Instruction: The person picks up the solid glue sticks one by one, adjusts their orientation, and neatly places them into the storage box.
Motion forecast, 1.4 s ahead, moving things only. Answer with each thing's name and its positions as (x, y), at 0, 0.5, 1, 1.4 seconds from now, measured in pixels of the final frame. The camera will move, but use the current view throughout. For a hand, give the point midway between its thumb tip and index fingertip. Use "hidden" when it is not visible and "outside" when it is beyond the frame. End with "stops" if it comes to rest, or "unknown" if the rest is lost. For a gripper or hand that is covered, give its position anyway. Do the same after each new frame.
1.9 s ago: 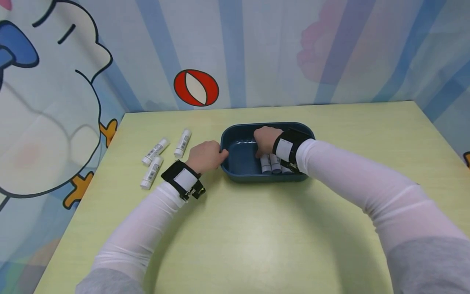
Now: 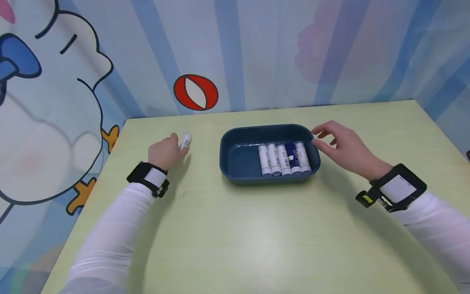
white glue stick: (184, 144) (185, 145) (185, 144) (197, 143)
left hand: (185, 147) (185, 152) (187, 153) (198, 151)
right hand: (307, 138) (300, 140) (272, 145) (258, 142)

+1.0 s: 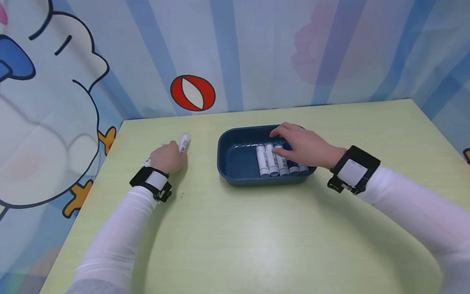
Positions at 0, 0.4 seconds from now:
white glue stick: (183, 145) (194, 144)
left hand: (184, 153) (196, 152)
right hand: (270, 145) (255, 142)

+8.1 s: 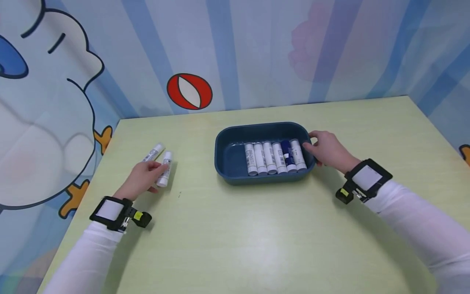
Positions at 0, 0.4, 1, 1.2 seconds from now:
white glue stick: (165, 169) (194, 154) (231, 152) (236, 151)
left hand: (172, 166) (197, 151) (232, 147) (238, 142)

